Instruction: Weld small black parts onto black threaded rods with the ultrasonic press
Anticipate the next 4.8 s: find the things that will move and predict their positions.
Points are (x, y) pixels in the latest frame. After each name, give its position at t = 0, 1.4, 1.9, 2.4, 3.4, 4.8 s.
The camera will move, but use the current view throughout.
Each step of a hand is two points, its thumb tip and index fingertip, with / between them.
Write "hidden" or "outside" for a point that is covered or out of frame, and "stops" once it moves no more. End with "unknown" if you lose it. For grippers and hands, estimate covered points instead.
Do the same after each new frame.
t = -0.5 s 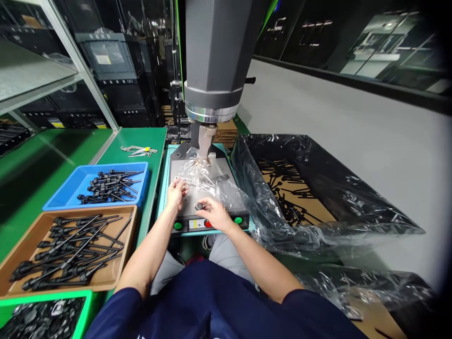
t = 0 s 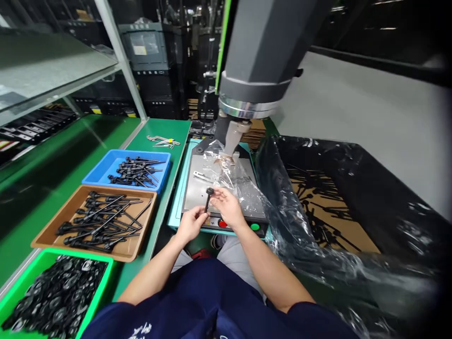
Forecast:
clear plastic film sheet: (232, 177) (232, 177) (232, 177) (232, 177) (232, 177) (242, 159)
black threaded rod: hidden hidden hidden (332, 304) (226, 224) hidden
small black cap: hidden hidden (183, 215) (215, 210) (218, 210) hidden

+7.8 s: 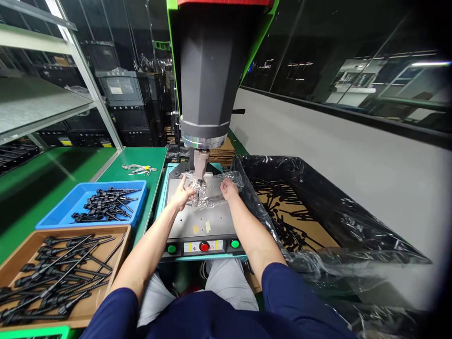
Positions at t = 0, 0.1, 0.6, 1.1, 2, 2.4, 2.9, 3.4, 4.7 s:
clear plastic film sheet: (210, 188) (210, 189) (209, 192) (207, 191) (207, 191) (207, 191) (207, 192) (204, 189) (200, 192)
black threaded rod: (198, 190) (198, 191) (197, 193) (197, 193) (197, 193) (197, 193) (197, 193) (198, 193) (193, 224)
small black cap: (200, 182) (200, 182) (200, 183) (200, 183) hidden hidden hidden hidden (193, 223)
left hand: (197, 191)/(184, 176) (198, 191)/(184, 177) (196, 189)/(183, 181) (170, 242)/(158, 231) (167, 241)/(158, 231) (184, 214)/(182, 209) (198, 195)/(192, 193) (203, 196)/(189, 182) (176, 208)/(167, 200)
right hand: (225, 178)/(223, 179) (223, 180)/(221, 182) (220, 200)/(220, 200) (238, 241)/(245, 230) (237, 244)/(246, 231) (238, 241)/(244, 231) (205, 228)/(203, 222) (202, 190)/(203, 181) (190, 230)/(192, 221)

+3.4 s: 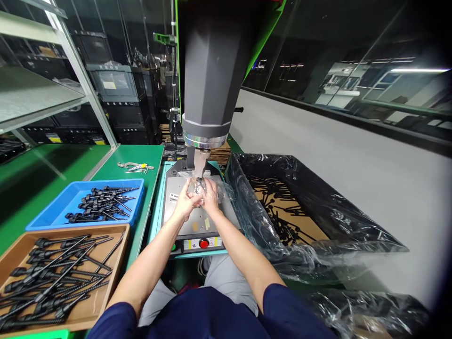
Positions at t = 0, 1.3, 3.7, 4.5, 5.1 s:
black threaded rod: (198, 190) (196, 221) hidden hidden hidden
black threaded rod: hidden hidden (298, 192) (196, 228) (196, 230)
small black cap: hidden hidden (122, 247) (193, 225) (194, 226)
left hand: (203, 194)/(188, 180) (176, 206)/(167, 199) (121, 253)/(113, 251) (192, 227)/(191, 222) (193, 227)/(193, 226)
right hand: (201, 188)/(203, 178) (192, 227)/(193, 218) (292, 185)/(296, 184) (195, 230)/(197, 227) (196, 231)/(196, 228)

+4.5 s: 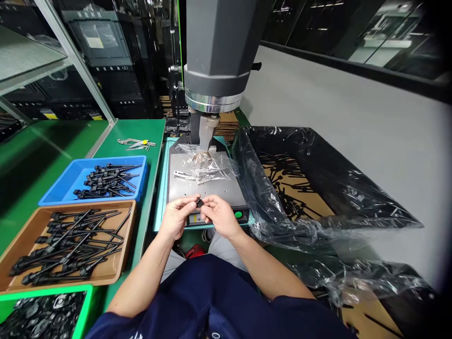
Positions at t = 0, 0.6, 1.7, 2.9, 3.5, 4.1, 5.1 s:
black threaded rod: (201, 205) (201, 206) (209, 191) (203, 167) stops
small black cap: (198, 202) (199, 202) (205, 179) (202, 157) (203, 156) (203, 156) hidden
left hand: (197, 204)/(196, 199) (199, 204)/(198, 203) (195, 165)/(189, 163) (198, 162)/(181, 149) (194, 168)/(179, 158) (171, 205)/(161, 196) (177, 218)/(166, 206)
right hand: (201, 206)/(202, 204) (202, 207)/(201, 205) (206, 177)/(206, 175) (202, 154)/(201, 153) (210, 169)/(207, 170) (239, 204)/(245, 195) (239, 215)/(246, 201)

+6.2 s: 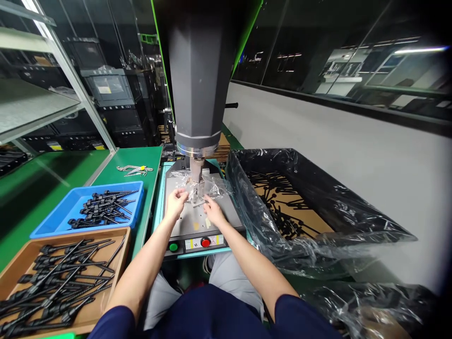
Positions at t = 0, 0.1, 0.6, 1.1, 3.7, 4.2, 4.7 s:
black threaded rod: (196, 191) (196, 191) (196, 187) (201, 215) hidden hidden hidden
small black cap: hidden hidden (197, 179) (199, 214) hidden hidden hidden
small black cap: hidden hidden hidden hidden hidden (162, 255) (185, 241)
left hand: (189, 192)/(186, 190) (189, 191)/(186, 187) (186, 183)/(181, 177) (178, 191)/(174, 187) unknown
right hand: (204, 204)/(202, 195) (203, 199)/(202, 188) (195, 179)/(194, 175) (195, 219)/(198, 212) unknown

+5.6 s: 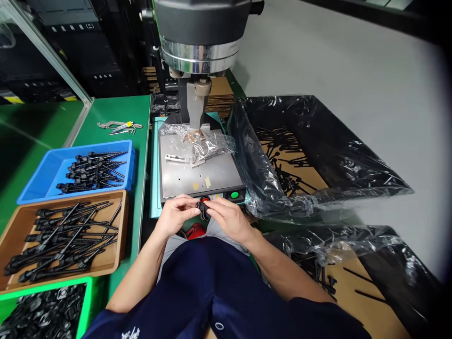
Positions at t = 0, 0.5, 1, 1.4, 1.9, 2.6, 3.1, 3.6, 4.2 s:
clear plastic film sheet: (198, 144) (198, 144) (198, 144) (199, 136) (211, 135) stops
black threaded rod: (206, 209) (207, 208) (219, 170) (210, 142) (240, 119) (229, 180) (194, 165) (196, 147) (195, 146)
small black cap: (200, 204) (203, 203) (220, 157) hidden hidden (228, 170) (196, 148) (197, 135) (195, 135)
left hand: (201, 210)/(200, 201) (204, 208)/(203, 199) (171, 148)/(168, 151) (183, 133)/(170, 121) (195, 135)/(176, 123) (195, 140)/(176, 136) (194, 138)/(178, 129) stops
right hand: (209, 210)/(199, 204) (206, 209)/(203, 212) (211, 160)/(216, 160) (211, 129)/(213, 129) (249, 106)/(247, 102) (227, 171)/(225, 174) (194, 153)/(192, 147) (194, 138)/(194, 131) (193, 134)/(192, 132)

